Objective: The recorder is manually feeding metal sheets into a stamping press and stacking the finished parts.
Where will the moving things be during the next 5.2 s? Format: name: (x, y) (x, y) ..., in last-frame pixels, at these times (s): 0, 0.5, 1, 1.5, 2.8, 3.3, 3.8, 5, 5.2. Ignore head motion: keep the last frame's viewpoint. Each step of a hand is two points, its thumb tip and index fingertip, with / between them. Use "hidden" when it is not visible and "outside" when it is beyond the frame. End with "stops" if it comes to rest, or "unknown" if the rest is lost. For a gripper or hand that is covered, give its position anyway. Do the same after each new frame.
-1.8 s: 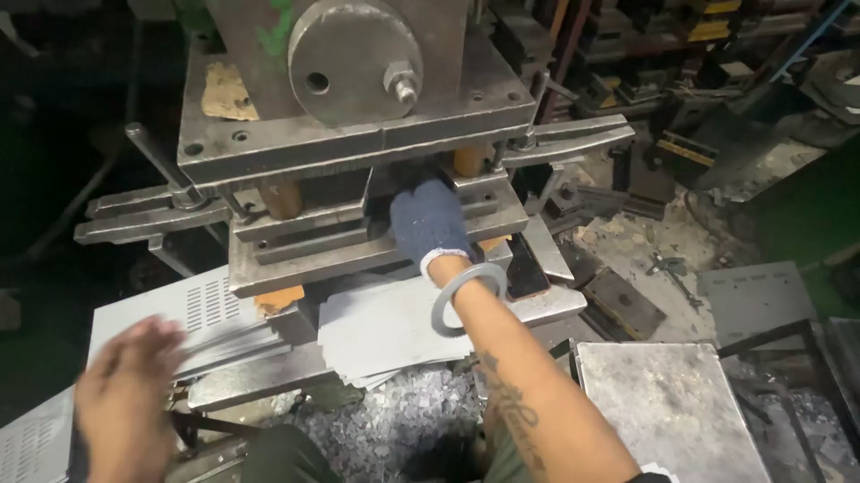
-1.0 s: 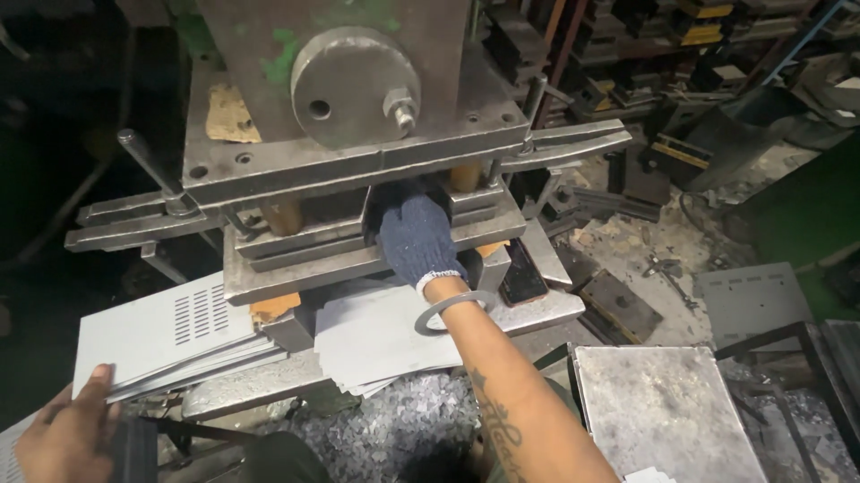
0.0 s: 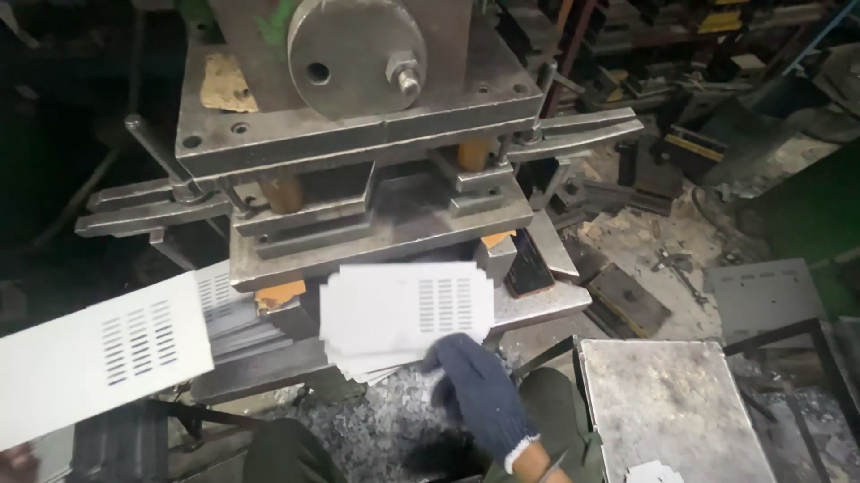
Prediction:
slotted metal sheet: (407, 307) (393, 327) (393, 327) (393, 327) hidden hidden hidden hidden hidden
slotted metal sheet: (91, 354) (406, 235) (399, 194) (398, 190) (403, 313) (383, 326) stops
slotted metal sheet: (215, 287) (215, 287) (215, 287) (175, 317) (58, 394) (389, 247) (397, 189) (387, 199) (382, 187)
slotted metal sheet: hidden hidden hidden hidden (162, 326) (162, 326) (162, 326) (166, 354) (163, 350)
left hand: (37, 423)/(44, 414) (302, 275)/(325, 274) (200, 357)/(216, 349) (103, 364)/(90, 381) (95, 405)/(113, 409) (289, 284)/(318, 281) (247, 380)/(272, 375) (106, 428)/(111, 432) (103, 425)/(104, 431)
right hand: (449, 350)/(434, 366) (402, 280)/(390, 286) (414, 198)/(422, 206) (403, 219)/(408, 213) (449, 344)/(430, 354) (399, 295)/(382, 301) (413, 190)/(420, 202) (395, 194)/(403, 197) (404, 193)/(398, 211)

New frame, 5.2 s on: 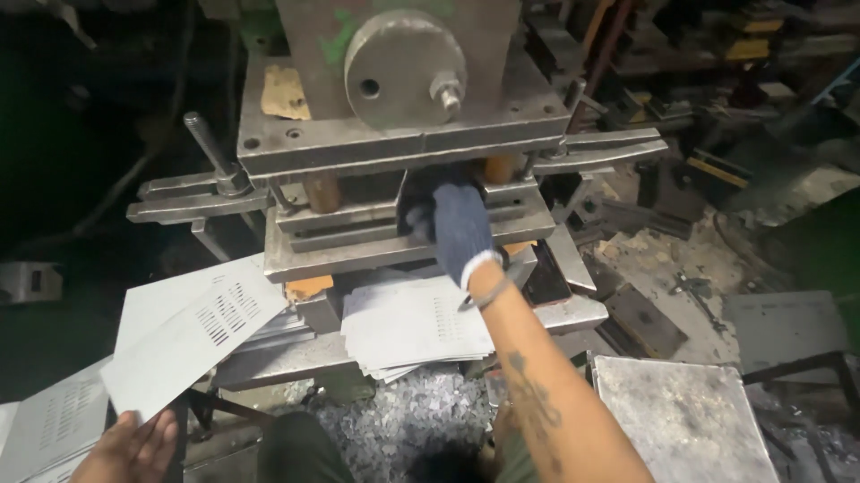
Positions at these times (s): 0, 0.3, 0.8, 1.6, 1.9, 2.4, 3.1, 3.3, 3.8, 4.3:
slotted metal sheet: (417, 196) (425, 285) (415, 325) (415, 325) (415, 325) (415, 325) (415, 325) hidden hidden hidden
slotted metal sheet: (193, 342) (163, 367) (402, 284) (421, 193) (418, 190) (415, 202) (428, 271) (436, 316) (407, 331) (407, 331)
slotted metal sheet: (159, 305) (159, 305) (159, 305) (159, 305) (198, 305) (193, 312) (145, 371) (169, 359) (420, 251) (417, 201)
left hand: (128, 413)/(127, 419) (111, 427)/(100, 411) (295, 325)/(313, 322) (162, 358)/(175, 354) (121, 357)/(121, 364) (109, 365)/(111, 365) (98, 418)/(100, 411) (117, 404)/(135, 407) (327, 274)/(345, 273) (249, 342)/(276, 342)
right hand: (430, 203)/(422, 221) (461, 320)/(446, 345) (447, 350)/(433, 366) (434, 203)/(438, 210) (420, 218)/(424, 216) (425, 221)/(428, 218) (471, 301)/(454, 327) (477, 346)/(460, 361) (430, 286)/(418, 294) (435, 206)/(440, 214)

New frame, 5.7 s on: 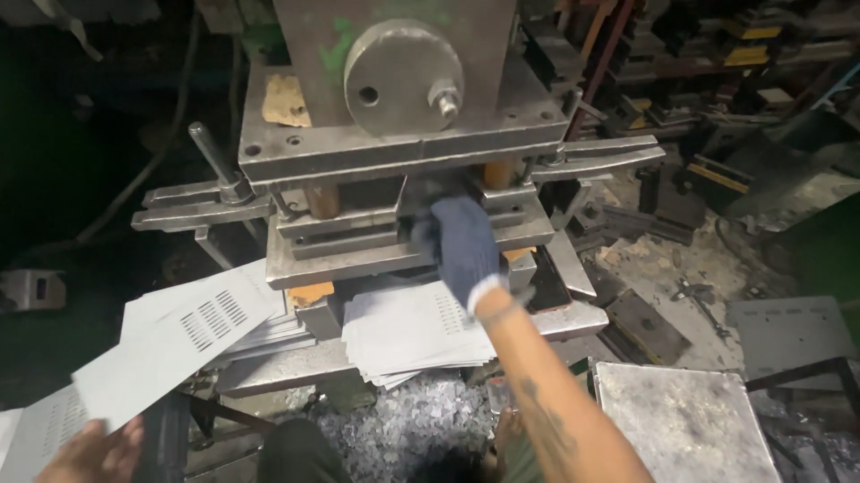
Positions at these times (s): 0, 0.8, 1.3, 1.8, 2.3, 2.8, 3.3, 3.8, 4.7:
slotted metal sheet: (421, 199) (409, 326) (409, 326) (409, 326) (409, 326) (409, 326) hidden hidden hidden
slotted metal sheet: (175, 349) (425, 242) (420, 199) (420, 196) (421, 202) (407, 193) (429, 319) (411, 327) (411, 327)
slotted metal sheet: (150, 309) (150, 309) (150, 309) (202, 312) (188, 325) (172, 333) (199, 329) (399, 237) (418, 199)
left hand: (106, 407)/(100, 406) (324, 271)/(347, 268) (245, 363)/(255, 357) (125, 369)/(123, 379) (99, 396)/(110, 403) (95, 407)/(104, 407) (33, 458)/(67, 443) (292, 267)/(323, 272) (312, 355)/(335, 350)
right hand: (437, 204)/(427, 238) (434, 272)/(416, 288) (443, 199)/(445, 208) (426, 221)/(430, 213) (423, 219)/(427, 206) (414, 208)/(409, 212) (460, 351)/(449, 378) (418, 279)/(410, 286) (439, 204)/(442, 210)

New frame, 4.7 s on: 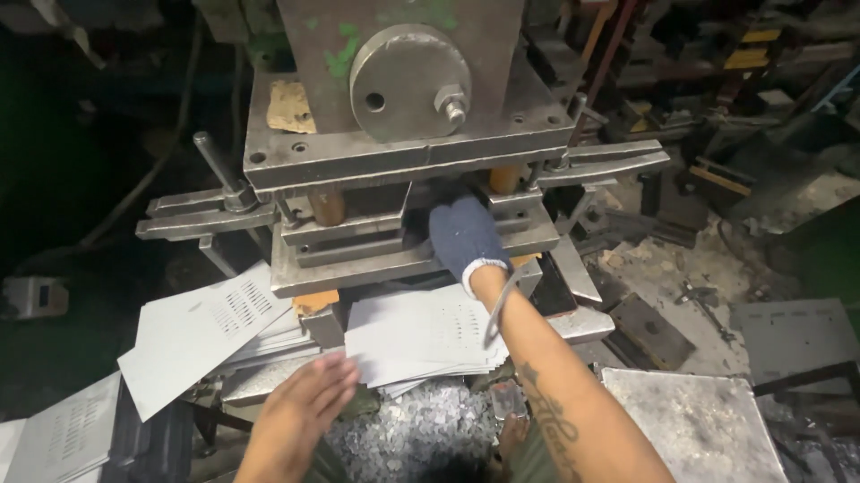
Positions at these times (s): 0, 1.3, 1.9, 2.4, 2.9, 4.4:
slotted metal sheet: (423, 205) (424, 206) (435, 323) (405, 338) stops
slotted metal sheet: (204, 338) (206, 331) (188, 352) (423, 235) (425, 202) (418, 253)
slotted metal sheet: (157, 314) (157, 314) (157, 314) (157, 314) (157, 314) (155, 371)
left hand: (317, 361)/(340, 355) (139, 401)/(154, 404) (101, 421)/(105, 413) (336, 269)/(367, 267) (240, 387)/(255, 380) (88, 439)/(86, 430)
right hand: (444, 209)/(447, 215) (438, 226)/(443, 222) (477, 350)/(458, 372) (428, 248)/(420, 258) (443, 210)/(450, 222) (459, 281)/(444, 305)

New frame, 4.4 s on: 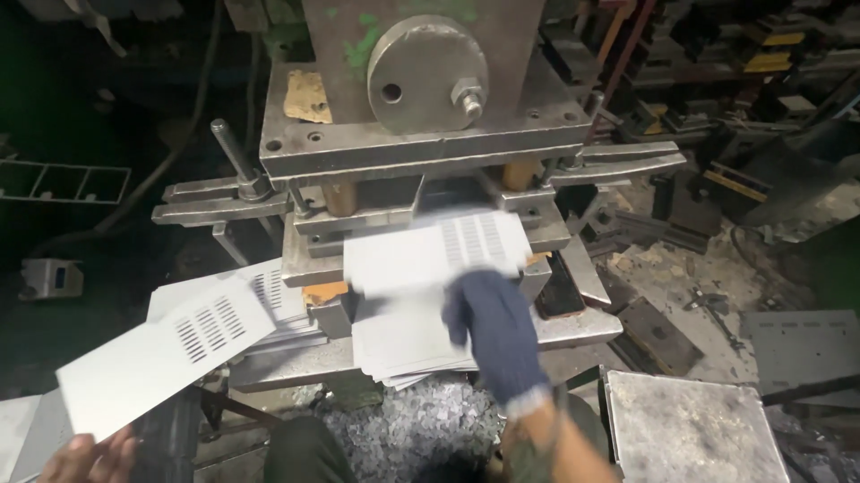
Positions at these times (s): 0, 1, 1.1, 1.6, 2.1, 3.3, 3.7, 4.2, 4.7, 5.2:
slotted metal sheet: (437, 252) (428, 337) stops
slotted metal sheet: (167, 360) (430, 249) (429, 243) (425, 218) (419, 216) (439, 201) (437, 199) (440, 197) (431, 208) (443, 274)
slotted metal sheet: (181, 295) (181, 295) (181, 295) (181, 295) (181, 295) (181, 295) (181, 295) (231, 306) (191, 340) (149, 365)
left hand: (100, 425)/(98, 416) (350, 281)/(364, 276) (348, 268)/(356, 263) (335, 332)/(358, 326) (351, 243)/(374, 254) (336, 356)/(355, 357) (223, 377)/(232, 373) (167, 337)/(153, 354) (123, 407)/(118, 406) (108, 404)/(109, 401)
right hand: (470, 280)/(454, 304) (433, 297)/(442, 304) (439, 290)/(447, 298) (437, 219)/(450, 230) (462, 229)/(447, 250) (447, 209)/(457, 221) (438, 211)/(449, 219) (439, 211)/(450, 223) (448, 218)/(447, 223) (481, 306)/(461, 323)

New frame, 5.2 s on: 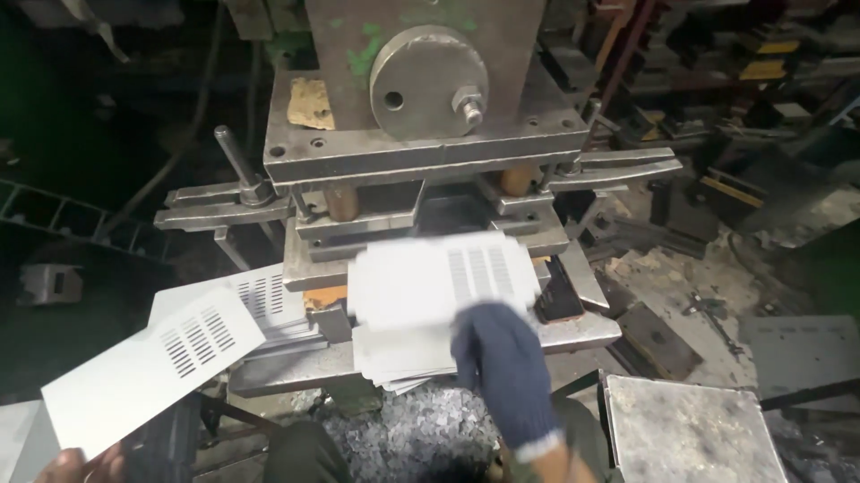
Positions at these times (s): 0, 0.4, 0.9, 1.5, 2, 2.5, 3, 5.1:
slotted metal sheet: (442, 279) (431, 333) (431, 333) (431, 333) (431, 333) (431, 333) (431, 333) hidden
slotted metal sheet: (155, 370) (374, 300) (436, 202) (435, 203) (436, 209) (434, 206) (458, 300) (438, 331)
slotted metal sheet: (188, 297) (188, 297) (188, 297) (188, 297) (231, 314) (205, 337) (183, 355) (444, 200)
left hand: (106, 412)/(107, 409) (265, 343)/(283, 340) (326, 312)/(353, 308) (184, 405)/(201, 400) (149, 351)/(146, 362) (142, 406)/(140, 409) (113, 414)/(123, 414) unknown
right hand: (480, 311)/(460, 328) (457, 359)/(444, 374) (430, 222)/(440, 231) (436, 217)/(450, 220) (437, 219)/(449, 223) (450, 229)/(455, 225) (492, 341)/(469, 355) (449, 217)/(454, 221)

